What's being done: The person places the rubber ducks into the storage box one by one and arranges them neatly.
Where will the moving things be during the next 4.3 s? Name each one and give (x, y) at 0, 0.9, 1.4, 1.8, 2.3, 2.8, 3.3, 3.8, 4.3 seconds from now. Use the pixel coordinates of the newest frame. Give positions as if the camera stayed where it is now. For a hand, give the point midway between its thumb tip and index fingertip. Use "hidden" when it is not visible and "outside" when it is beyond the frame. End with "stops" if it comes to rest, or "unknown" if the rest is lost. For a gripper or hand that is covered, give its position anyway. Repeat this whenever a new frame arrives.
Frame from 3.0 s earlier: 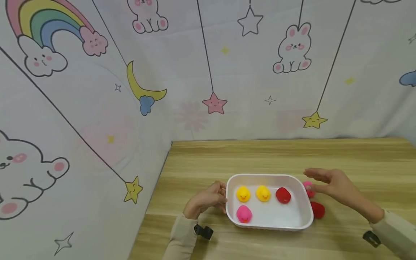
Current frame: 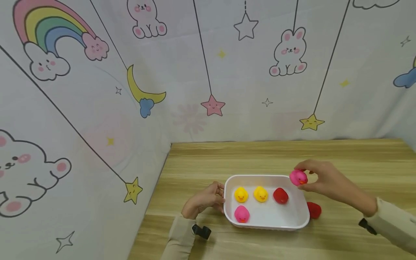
pink rubber duck: (298, 178) (273, 188) (266, 195) (263, 205) (262, 210) (263, 215) stops
right hand: (290, 180) (266, 189) (260, 195) (256, 204) (255, 209) (256, 213) (259, 208) (272, 196) (294, 188)

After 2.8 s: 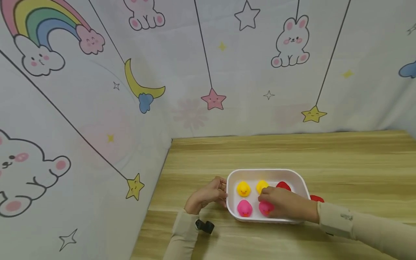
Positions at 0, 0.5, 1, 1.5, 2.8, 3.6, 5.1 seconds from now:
red rubber duck: (317, 199) (317, 199) (317, 199) (317, 199) (322, 201) (322, 192) (287, 198)
right hand: (259, 206) (262, 202) (275, 189) (296, 181) (309, 202) (311, 192) (277, 199)

